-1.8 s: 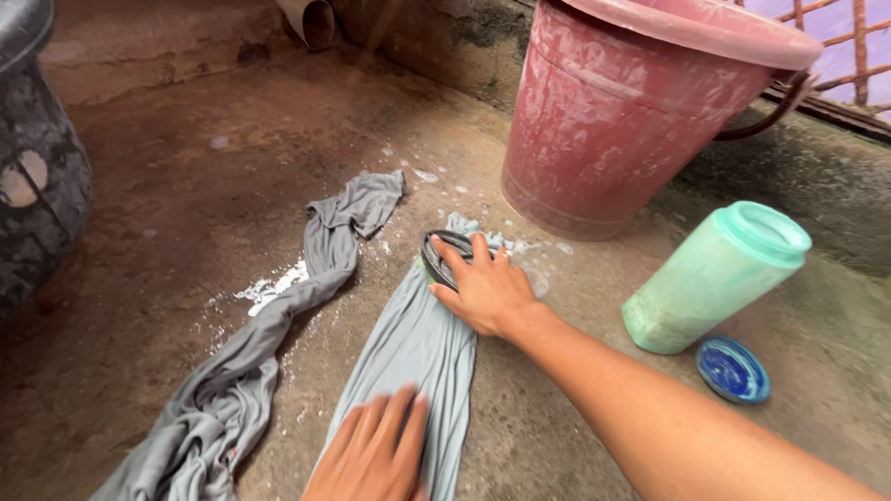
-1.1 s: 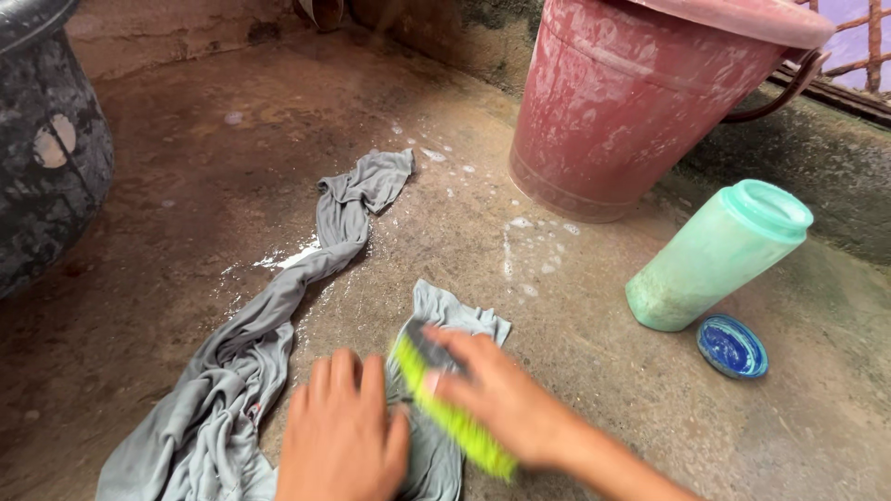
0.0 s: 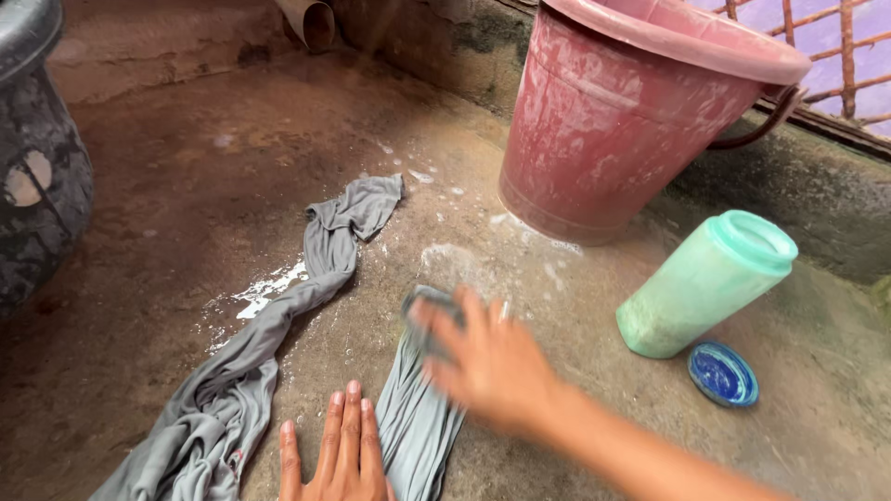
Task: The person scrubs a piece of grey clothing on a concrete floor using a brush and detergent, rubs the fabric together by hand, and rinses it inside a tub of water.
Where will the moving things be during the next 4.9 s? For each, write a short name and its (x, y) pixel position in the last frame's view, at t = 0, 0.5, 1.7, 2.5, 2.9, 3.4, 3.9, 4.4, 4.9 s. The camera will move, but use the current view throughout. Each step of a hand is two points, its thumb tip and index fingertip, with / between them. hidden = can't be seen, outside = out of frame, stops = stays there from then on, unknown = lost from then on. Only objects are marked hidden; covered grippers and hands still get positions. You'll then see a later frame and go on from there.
grey garment: (244, 411) (240, 366) (360, 340) (369, 307) (349, 403) (235, 495) (310, 449) (345, 428) (333, 454)
green and black scrub brush: (439, 327) (487, 274) (562, 316) stops
left hand: (367, 450)/(362, 397) (358, 438)/(342, 408) (314, 371)/(306, 336) (377, 358)/(347, 340) (315, 403)/(292, 344) (353, 403)/(356, 397) (317, 429)/(315, 421) (299, 373)/(287, 381) (288, 468)/(269, 433)
right hand: (434, 371)/(427, 310) (473, 274)/(485, 237) (368, 349)/(420, 298) (375, 321)/(404, 299) (379, 315)/(389, 323) (367, 393)/(358, 413) (333, 384)/(354, 383) (395, 374)/(378, 366) (402, 459)/(401, 429)

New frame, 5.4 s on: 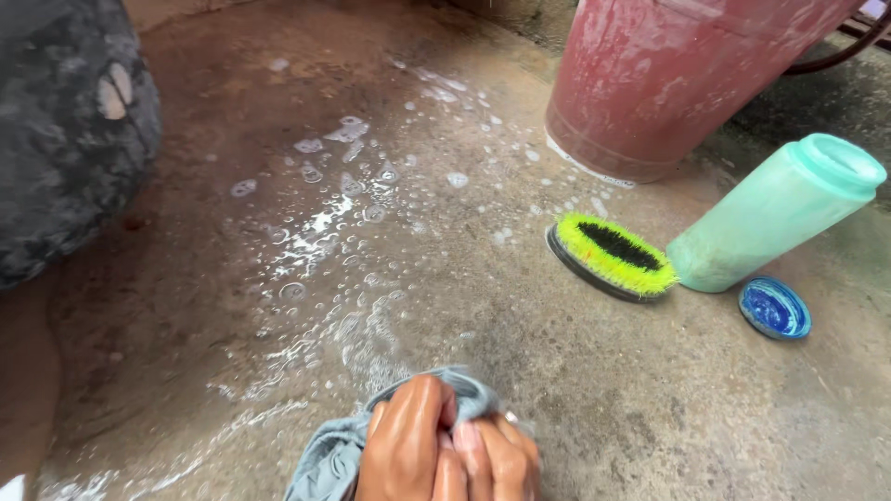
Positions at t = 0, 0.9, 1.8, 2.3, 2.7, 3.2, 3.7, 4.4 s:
grey garment: (355, 438) (416, 439) (410, 388) (442, 323) (432, 368) (437, 418) (452, 442) (432, 402)
left hand: (453, 398)/(447, 393) (398, 319)/(381, 312) (371, 240)/(369, 244) (417, 291)/(433, 305) (408, 231)/(392, 222) (409, 313)/(384, 292) (426, 344)/(411, 318) (408, 320)/(386, 297)
right hand: (447, 371)/(447, 351) (407, 317)/(415, 291) (422, 244)/(411, 263) (477, 244)/(443, 304) (415, 233)/(412, 220) (420, 290)/(449, 272) (429, 318)/(439, 339) (433, 313)/(440, 310)

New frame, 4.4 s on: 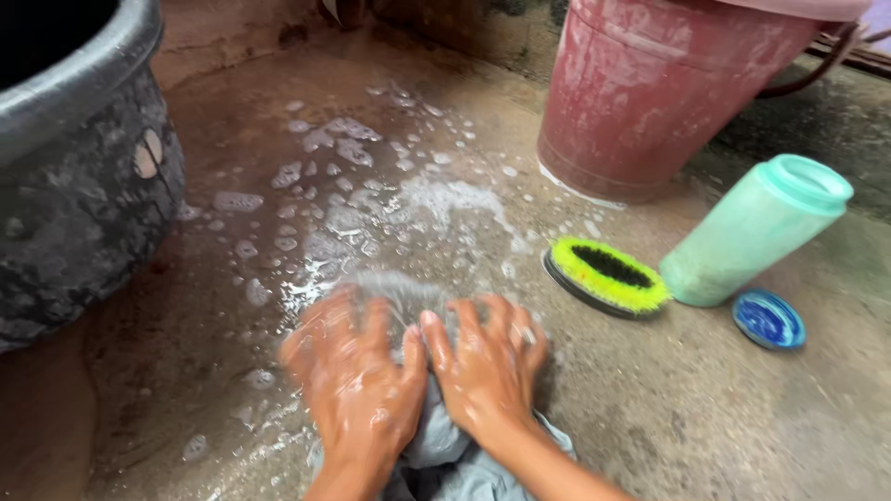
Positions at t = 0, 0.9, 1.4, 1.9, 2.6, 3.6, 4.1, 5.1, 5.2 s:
grey garment: (434, 417) (427, 411) (435, 449) (447, 449) (442, 407) (441, 447) (454, 459) (442, 338) (439, 281)
left hand: (408, 340)/(387, 319) (351, 334)/(313, 325) (424, 351)/(411, 359) (432, 347)/(434, 367) (364, 444)/(360, 427) (411, 363)/(394, 344) (424, 348)/(422, 364) (406, 299)/(421, 321) (395, 246)/(408, 273)
right hand: (432, 332)/(440, 330) (429, 328)/(433, 327) (425, 348)/(436, 359) (436, 354)/(433, 358) (484, 317)/(429, 270) (420, 340)/(439, 331) (437, 361)/(447, 357) (476, 293)/(454, 305) (489, 226)/(469, 256)

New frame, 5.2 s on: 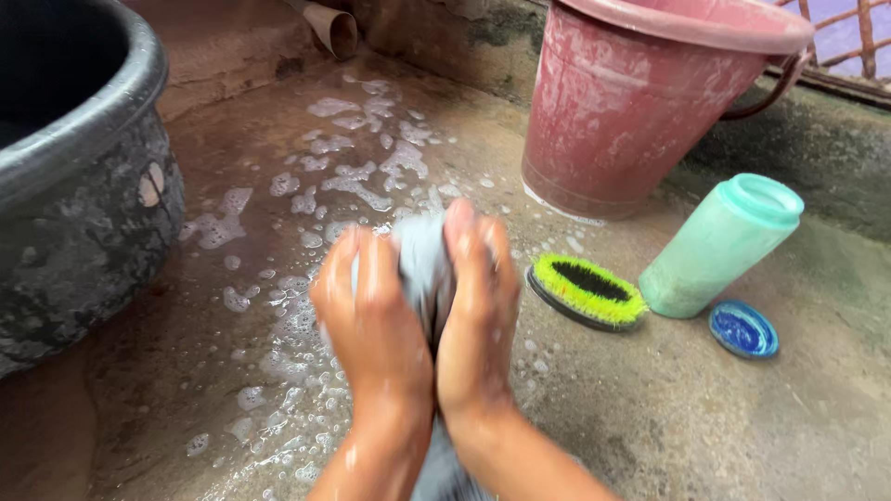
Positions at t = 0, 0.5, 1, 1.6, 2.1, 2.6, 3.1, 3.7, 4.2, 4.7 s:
grey garment: (425, 292) (424, 435) (444, 476) (442, 434) (415, 399) (409, 332) (427, 237) (421, 346) (435, 432) (431, 469)
left hand: (380, 260)/(394, 285) (373, 396)/(353, 371) (425, 392)/(421, 377) (417, 364)/(410, 338) (405, 356)/(375, 364) (392, 256)/(419, 282) (325, 46)/(430, 185) (334, 343)/(319, 302) (439, 353)/(408, 343) (420, 407)/(395, 395)
right hand: (466, 241)/(450, 269) (446, 365)/(471, 361) (428, 365)/(436, 394) (401, 349)/(419, 330) (419, 404)/(458, 345) (386, 347)/(434, 292) (386, 91)/(388, 99) (492, 329)/(505, 300) (454, 423)/(461, 415) (458, 424)/(448, 426)

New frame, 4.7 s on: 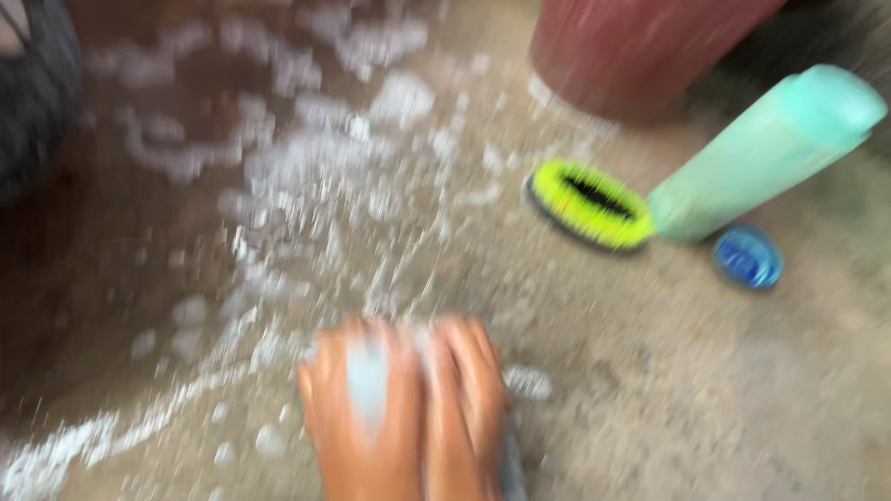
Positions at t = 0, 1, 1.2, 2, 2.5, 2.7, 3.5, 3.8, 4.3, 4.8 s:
grey garment: (404, 390) (399, 262) (398, 340) (452, 419) (467, 403) (444, 379) (447, 401) (520, 63) (406, 314) (410, 406)
left hand: (395, 324)/(366, 309) (405, 301)/(414, 272) (362, 316)/(383, 319) (441, 335)/(419, 274) (463, 349)/(471, 348) (408, 288)/(397, 274) (429, 296)/(397, 277) outside/(478, 89) (340, 261)/(303, 237) (405, 341)/(388, 299)
right hand: (438, 347)/(425, 347) (461, 276)/(461, 268) (453, 320)/(475, 341) (457, 328)/(478, 346) (455, 317)/(442, 308) (418, 250)/(438, 235) (456, 291)/(444, 288) (645, 47)/(569, 116) (474, 237)/(503, 213) (398, 292)/(407, 306)

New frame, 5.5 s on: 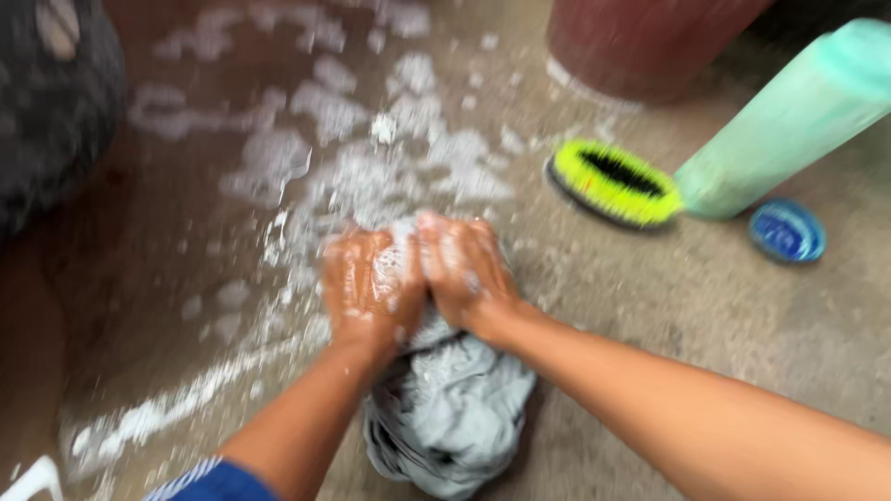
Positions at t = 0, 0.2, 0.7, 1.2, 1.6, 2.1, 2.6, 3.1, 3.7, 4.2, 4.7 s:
grey garment: (445, 383) (444, 371) (414, 394) (405, 358) (417, 338) (432, 381) (409, 352) (446, 433) (434, 412) (458, 243) (443, 279)
left hand: (417, 247)/(399, 253) (407, 225)/(369, 212) (384, 260)/(372, 279) (330, 353)/(336, 347) (347, 242)/(320, 249) (404, 278)/(401, 281) (426, 370)/(422, 340) (407, 294)/(369, 271) (410, 371)/(405, 347) (440, 12)/(420, 80) (387, 333)/(387, 328)
right hand: (428, 236)/(433, 228) (413, 208)/(439, 213) (387, 266)/(417, 252) (472, 279)/(388, 222) (395, 246)/(425, 214) (422, 273)/(425, 281) (436, 331)/(424, 313) (424, 307)/(433, 298) (435, 368)/(433, 364) (513, 60)/(512, 87) (426, 376)/(432, 350)

